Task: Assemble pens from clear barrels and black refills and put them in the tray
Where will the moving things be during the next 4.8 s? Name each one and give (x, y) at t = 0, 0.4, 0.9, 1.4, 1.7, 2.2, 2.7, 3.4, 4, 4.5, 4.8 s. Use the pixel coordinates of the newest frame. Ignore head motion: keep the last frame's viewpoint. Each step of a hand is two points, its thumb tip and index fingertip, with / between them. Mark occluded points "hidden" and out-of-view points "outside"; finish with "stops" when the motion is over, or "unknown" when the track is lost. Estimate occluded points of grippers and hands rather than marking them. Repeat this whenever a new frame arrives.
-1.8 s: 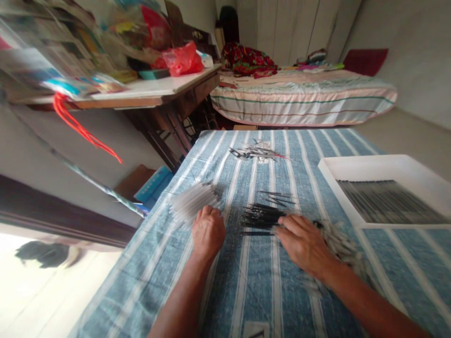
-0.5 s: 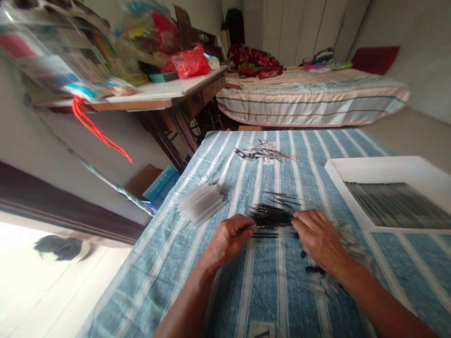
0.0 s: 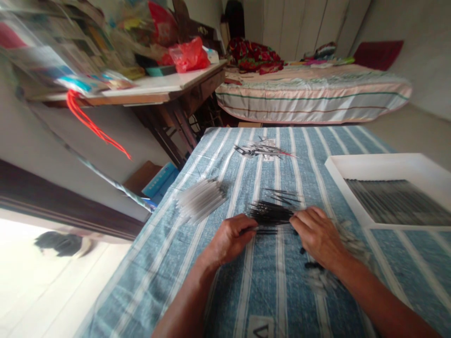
clear pen barrel: (245, 230) (251, 236) (258, 229) (259, 231) (264, 239) (268, 245) (270, 248) stops
small black pen tip: hidden hidden (296, 231) (296, 231) (293, 243) (289, 244) (287, 247) stops
left hand: (254, 231)/(261, 233) (260, 238)/(266, 242) (268, 232)/(267, 228) (271, 235)/(270, 231) (279, 247)/(277, 240) (284, 253)/(284, 251) (283, 255)/(286, 254) (279, 254)/(284, 259) stops
right hand: (298, 223)/(290, 226) (296, 225)/(289, 227) (302, 227)/(299, 230) (300, 250)/(304, 259) (293, 247)/(292, 246) (290, 248)/(290, 246) (288, 251)/(287, 252) (283, 248)/(283, 252) (287, 247)/(289, 253) (284, 248)/(293, 259) (284, 248)/(294, 260)

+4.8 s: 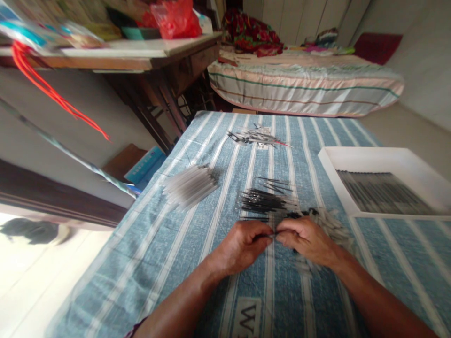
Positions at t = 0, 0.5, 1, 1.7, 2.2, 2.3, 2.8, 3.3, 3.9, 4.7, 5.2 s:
clear pen barrel: (261, 237) (263, 238) (266, 235) (267, 229) (248, 207) (245, 207) (241, 210) (242, 210) (250, 217) (253, 217) (258, 215)
small black pen tip: (275, 235) (276, 236) hidden hidden hidden (244, 188) (227, 184) (226, 187) (226, 193) (231, 197) (239, 199)
translucent pen cap: hidden hidden hidden hidden hidden hidden hidden (316, 246) (277, 242) (273, 234) (270, 226)
left hand: (270, 240)/(274, 244) (271, 241)/(275, 246) (269, 240)/(274, 244) (264, 233)/(264, 240) (256, 213)/(248, 216) (253, 209)/(245, 213) (246, 204)/(240, 206) (247, 203)/(243, 205) (251, 207)/(246, 209) (259, 212)/(253, 215) (268, 215)/(265, 217)
right hand: (274, 236)/(283, 246) (273, 236)/(284, 249) (273, 231)/(284, 247) (275, 222)/(287, 240) (298, 206)/(303, 216) (295, 210)/(297, 216) (307, 234)/(307, 240) (324, 251)/(324, 259) (274, 242)/(278, 246) (272, 237)/(277, 246) (272, 227)/(274, 239)

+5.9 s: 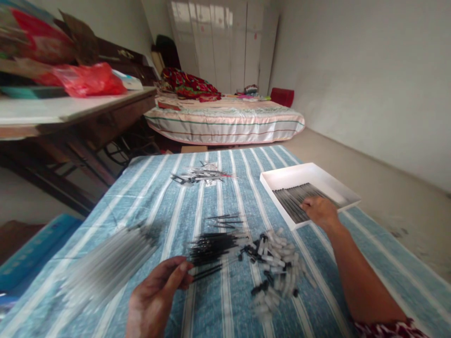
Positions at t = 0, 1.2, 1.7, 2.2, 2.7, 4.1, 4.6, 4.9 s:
clear pen barrel: hidden hidden (162, 268) (191, 273) (198, 278) (206, 287) (211, 295) (212, 297)
left hand: (189, 266)/(186, 262) (146, 276)/(151, 264) (162, 270)/(166, 271) (197, 274)/(199, 268) (205, 280)/(210, 266) (216, 293)/(221, 282) (222, 301)/(229, 290) (224, 302)/(230, 294)

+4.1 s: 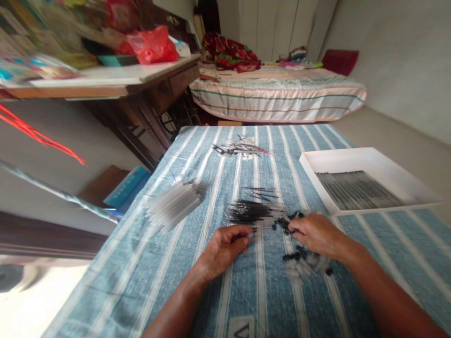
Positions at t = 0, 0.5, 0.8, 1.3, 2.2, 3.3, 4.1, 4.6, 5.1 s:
clear pen barrel: (242, 236) (247, 242) (248, 244) (241, 237) (221, 230) (221, 237) (231, 244) (233, 240) (241, 247)
left hand: (251, 241)/(255, 236) (258, 248)/(263, 243) (259, 250)/(264, 246) (251, 241)/(255, 239) (230, 230)/(234, 227) (229, 243)/(235, 243) (242, 253)/(247, 250) (244, 247)/(247, 242) (253, 254)/(256, 249)
right hand: (297, 233)/(293, 236) (272, 241)/(269, 244) (269, 241)/(267, 245) (278, 232)/(276, 233) (275, 235)/(275, 240) (281, 236)/(283, 243) (276, 229)/(274, 231) (277, 240)/(276, 243) (269, 244)/(270, 244)

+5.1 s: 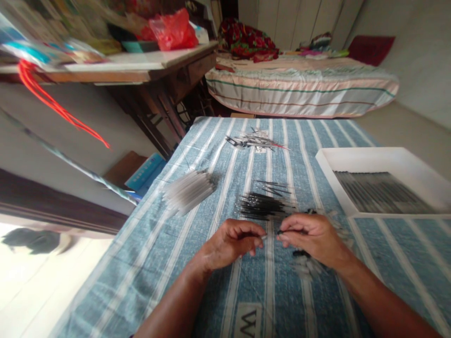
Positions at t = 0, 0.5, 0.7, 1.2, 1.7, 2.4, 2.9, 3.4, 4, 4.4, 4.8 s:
clear pen barrel: (252, 236) (256, 239) (256, 239) (256, 241) (257, 241) (261, 242) (261, 244) (264, 237) (259, 227) (242, 217) (245, 223)
small black pen tip: (280, 232) (270, 239) (269, 239) (269, 240) (270, 240) (272, 242) (272, 243) (262, 227) (251, 209) (244, 198) (232, 197)
left hand: (264, 243)/(267, 240) (269, 247)/(273, 246) (269, 248)/(272, 247) (266, 246)/(273, 248) (267, 247)/(273, 248) (269, 249)/(268, 248) (268, 248)/(267, 249) (265, 242)/(268, 249) (262, 232)/(256, 238) (249, 210)/(244, 218) (248, 210)/(240, 213)
right hand: (280, 236)/(281, 236) (274, 242)/(273, 245) (274, 243)/(273, 246) (272, 242)/(272, 246) (271, 242)/(274, 247) (270, 239)/(282, 257) (271, 239)/(282, 256) (271, 234)/(284, 251) (289, 213)/(298, 229) (295, 215)/(299, 224) (310, 242)/(313, 245)

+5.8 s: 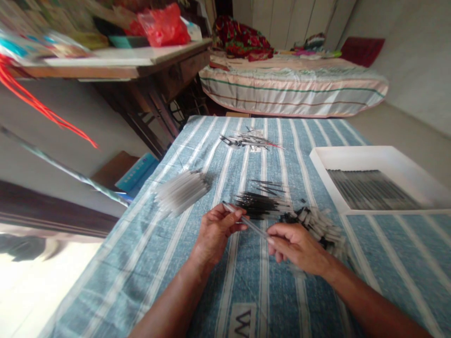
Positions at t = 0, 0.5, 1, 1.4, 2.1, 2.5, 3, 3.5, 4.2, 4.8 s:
clear pen barrel: (247, 222) (246, 220) (245, 214) (303, 183) (358, 186) (357, 190) hidden hidden hidden hidden
small black pen tip: (224, 203) (222, 204) (226, 200) (287, 160) hidden hidden hidden hidden hidden hidden
translucent pen cap: (271, 240) (267, 234) (263, 227) hidden hidden hidden hidden hidden hidden hidden
clear pen barrel: hidden hidden hidden hidden hidden hidden hidden hidden (216, 195) (233, 232)
left hand: (243, 212)/(239, 213) (244, 212)/(240, 213) (247, 208)/(241, 211) (247, 209)/(241, 205) (238, 208)/(234, 204) (238, 203)/(232, 204) (194, 199)/(197, 199) (197, 198)/(196, 196) (217, 198)/(214, 201) (247, 213)/(248, 206)
right hand: (268, 241)/(268, 248) (267, 234)/(267, 243) (260, 229)/(262, 237) (312, 188)/(311, 196) (357, 186)/(358, 195) (361, 188)/(362, 198) (330, 198)/(328, 204) (315, 202)/(313, 209) (304, 206)/(299, 210) (290, 211)/(288, 217)

